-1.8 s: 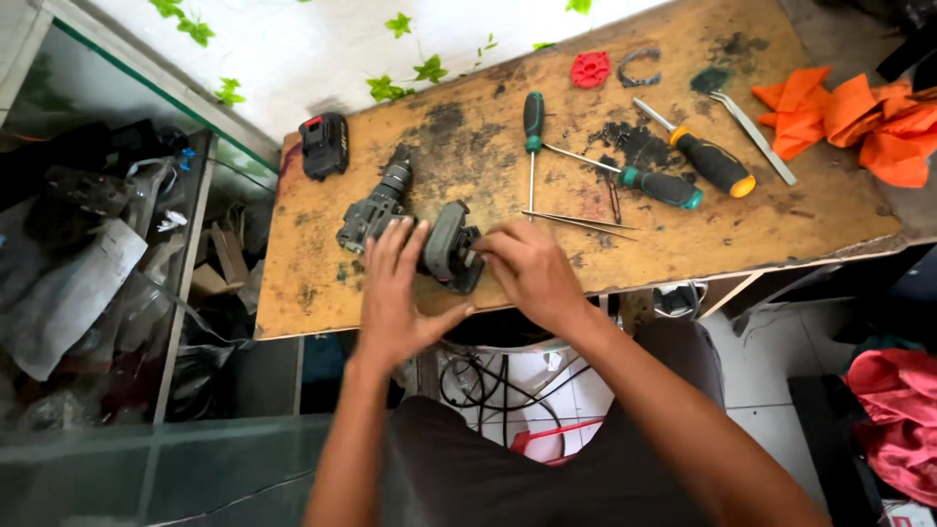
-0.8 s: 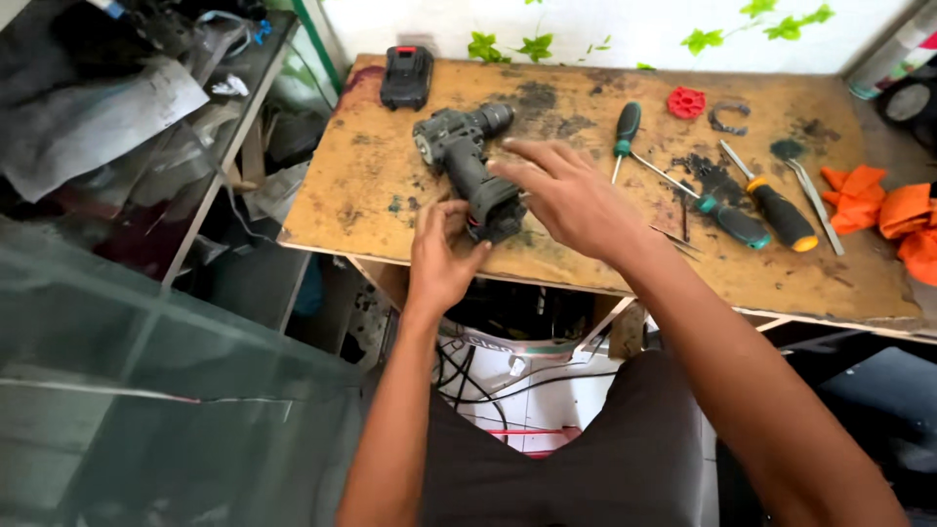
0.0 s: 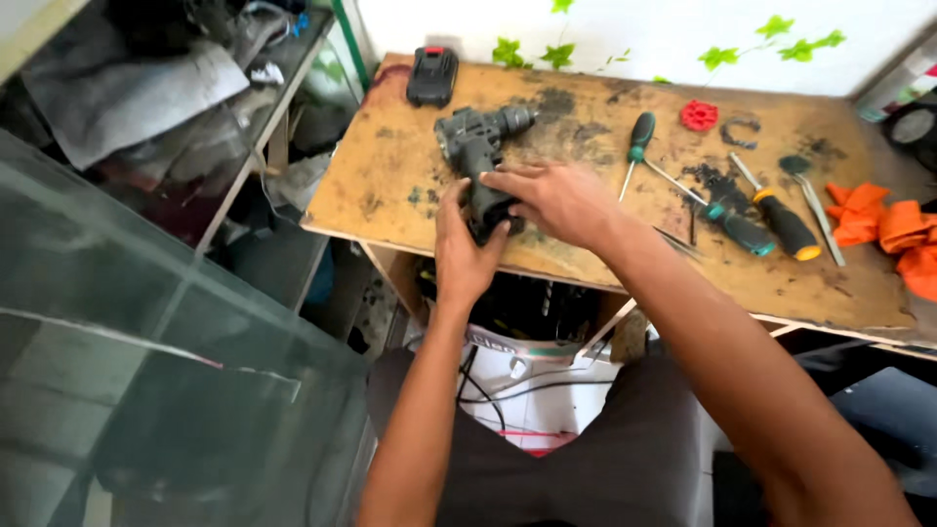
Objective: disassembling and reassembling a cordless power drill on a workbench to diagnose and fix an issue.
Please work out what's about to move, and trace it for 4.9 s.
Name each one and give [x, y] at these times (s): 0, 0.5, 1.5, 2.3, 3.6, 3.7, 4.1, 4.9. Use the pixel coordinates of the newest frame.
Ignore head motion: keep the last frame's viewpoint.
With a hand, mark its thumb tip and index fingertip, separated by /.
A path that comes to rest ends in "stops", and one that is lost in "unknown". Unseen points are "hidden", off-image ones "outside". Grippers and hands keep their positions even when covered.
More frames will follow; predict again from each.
cordless drill body with motor and chuck: [477, 149] [500, 140] [510, 134] [511, 140] [466, 143] [466, 142] [483, 146] [488, 145]
grey drill housing half: [480, 165] [509, 163] [513, 155] [510, 157] [478, 124] [490, 112] [589, 119] [590, 129]
left hand: [509, 225]/[469, 180] [522, 214]/[529, 157] [515, 218]/[539, 167] [505, 194]/[474, 141] [493, 227]/[474, 209] [492, 228]/[474, 207] [493, 233]/[474, 189] [490, 237]/[496, 191]
right hand: [513, 213]/[487, 181] [528, 225]/[533, 197] [538, 214]/[533, 204] [558, 210]/[551, 172] [490, 181]/[487, 146] [498, 176]/[496, 137] [566, 180]/[579, 148] [559, 191]/[571, 164]

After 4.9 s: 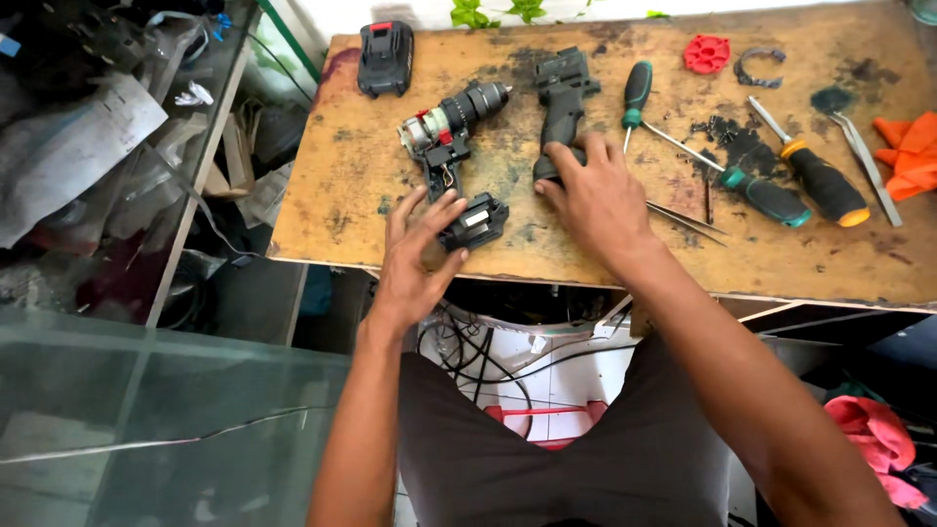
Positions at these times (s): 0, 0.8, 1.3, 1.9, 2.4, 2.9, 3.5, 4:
cordless drill body with motor and chuck: [444, 152] [431, 166] [425, 167] [426, 167] [421, 172] [410, 171] stops
grey drill housing half: [562, 114] [513, 138] stops
left hand: [465, 256]/[461, 206] [464, 260]/[452, 211] [463, 258]/[452, 209] [462, 248]/[452, 211] [464, 260]/[415, 199] [460, 237]/[398, 200] [447, 223]/[396, 190] [444, 219]/[393, 192]
right hand: [538, 189]/[548, 154] [483, 234]/[472, 220] [461, 225]/[475, 234] [466, 223]/[473, 227] [457, 214]/[457, 222] [446, 192]/[438, 192] [431, 170]/[428, 173] [424, 179]/[419, 183]

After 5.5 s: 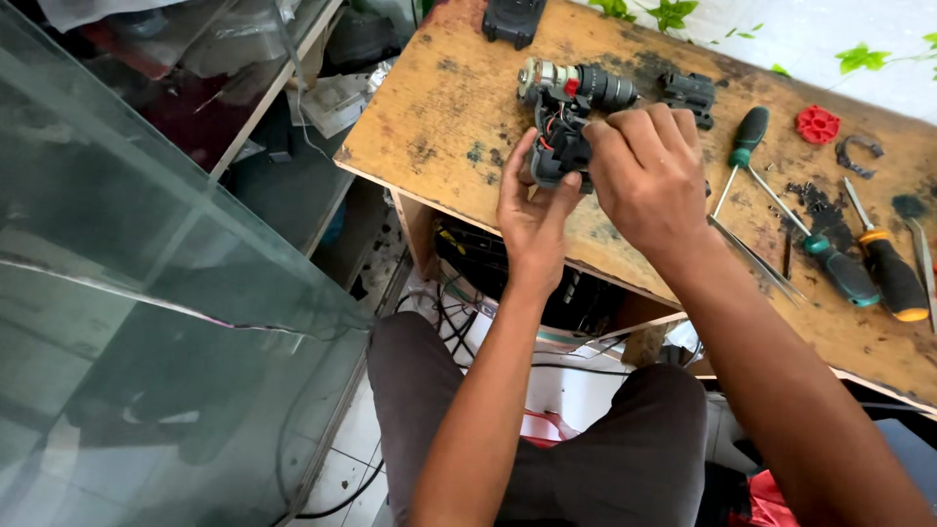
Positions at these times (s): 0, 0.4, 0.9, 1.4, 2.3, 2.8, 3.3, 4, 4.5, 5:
cordless drill body with motor and chuck: [562, 114] [566, 112] [565, 114] [565, 115] [567, 119] [572, 117] [570, 115] [581, 113] [597, 114] [584, 122]
left hand: [571, 175]/[526, 133] [529, 150]/[532, 131] [537, 167]/[542, 138] [545, 166]/[553, 142] [546, 165]/[557, 147] [552, 160]/[562, 149] [566, 154]/[565, 149] [564, 151]/[545, 135] [534, 64]/[513, 83] [589, 35]/[555, 73]
right hand: [589, 130]/[588, 128] [595, 148]/[596, 151] [586, 159]/[593, 166] [592, 159]/[594, 164] [616, 181]/[608, 167] [617, 177]/[610, 168] [615, 165]/[601, 177] [585, 169]/[616, 149] [577, 201]/[644, 145] [579, 217]/[643, 148]

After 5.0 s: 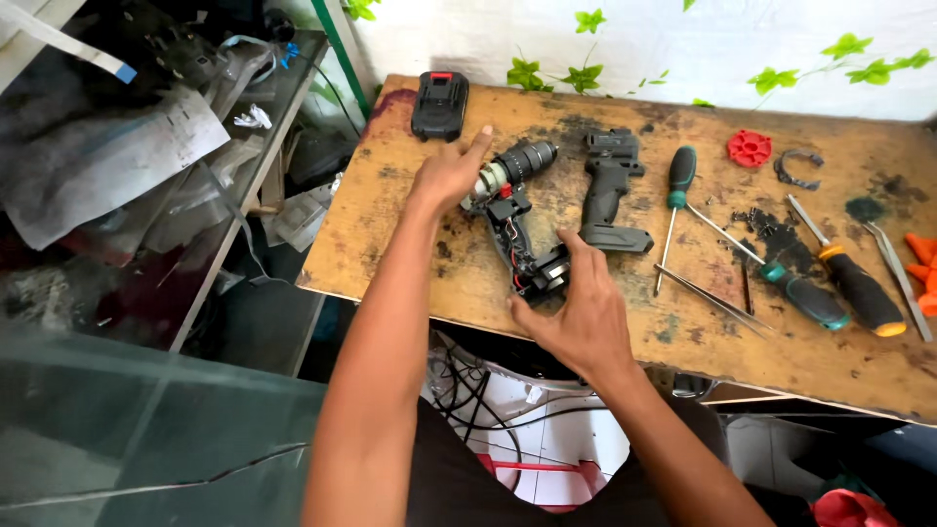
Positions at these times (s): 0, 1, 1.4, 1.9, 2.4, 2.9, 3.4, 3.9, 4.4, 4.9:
cordless drill body with motor and chuck: [507, 208] [477, 236] [478, 246] [473, 244] [471, 243] [465, 246] stops
left hand: [492, 131]/[480, 159] [434, 168]/[455, 186] [428, 201]/[440, 212] [402, 207]/[433, 201] [414, 218]/[438, 205] [412, 225]/[442, 211] [409, 225]/[441, 212] stops
right hand: [516, 302]/[560, 227] [558, 318]/[553, 221] [549, 309]/[539, 224] [484, 276]/[481, 269] [486, 275]/[481, 264] [472, 270]/[460, 259] [470, 269]/[463, 257] [480, 285]/[480, 278] [472, 285]/[465, 273] [470, 279]/[466, 273]

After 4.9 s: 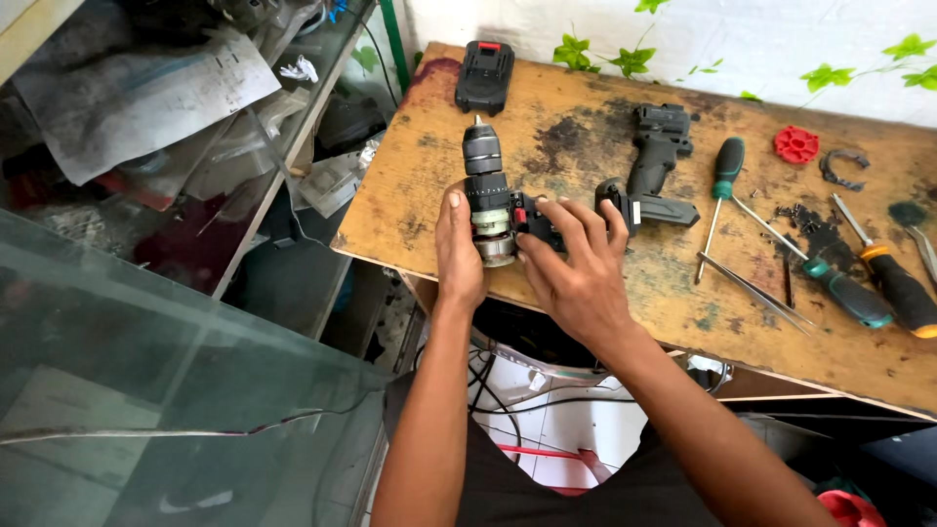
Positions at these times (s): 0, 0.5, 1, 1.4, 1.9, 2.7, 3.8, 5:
grey drill housing half: [653, 164] [653, 164] [653, 164] [653, 164] [653, 164] [650, 149] [650, 145] [542, 231]
left hand: [464, 195]/[495, 183] [468, 193]/[501, 184] [467, 195]/[501, 184] [443, 199]/[478, 180] [480, 220]/[489, 183] [470, 213]/[481, 181] [467, 207]/[482, 180] [454, 197]/[478, 179]
right hand: [525, 248]/[522, 242] [521, 242]/[518, 229] [525, 243]/[520, 233] [656, 183]/[651, 162] [677, 172]/[668, 128] [623, 159]/[688, 130] [631, 162]/[679, 130] [558, 257]/[545, 220]

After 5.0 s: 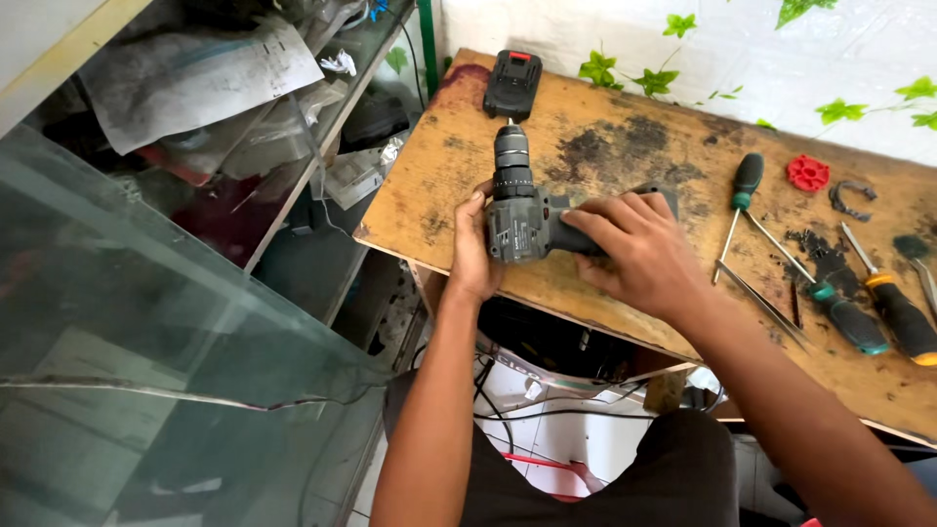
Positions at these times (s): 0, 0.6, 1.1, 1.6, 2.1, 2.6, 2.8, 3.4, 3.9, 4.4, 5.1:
cordless drill body with motor and chuck: [527, 214] [531, 217] [532, 215] [540, 216] [545, 211] [542, 216] stops
grey drill housing half: [567, 228] [583, 231] [589, 225] [600, 230] [614, 227] [602, 228] [600, 227] [596, 228] [600, 225] [597, 224] [594, 231]
left hand: [479, 193]/[503, 178] [466, 199]/[500, 180] [472, 198]/[500, 182] [522, 212]/[511, 181] [521, 209]/[513, 184] [520, 211]/[509, 184] [522, 210]/[511, 183] [526, 211]/[509, 183] [529, 208]/[510, 180] [525, 210]/[507, 183] [526, 219]/[501, 174]
right hand: [577, 257]/[569, 219] [581, 256]/[575, 223] [587, 249]/[578, 217] [592, 267]/[610, 205] [677, 212]/[656, 197] [674, 210]/[651, 199] [670, 199]/[647, 185] [670, 197]/[655, 195] [670, 192]/[656, 203] [665, 173]/[651, 198] [655, 168]/[624, 191]

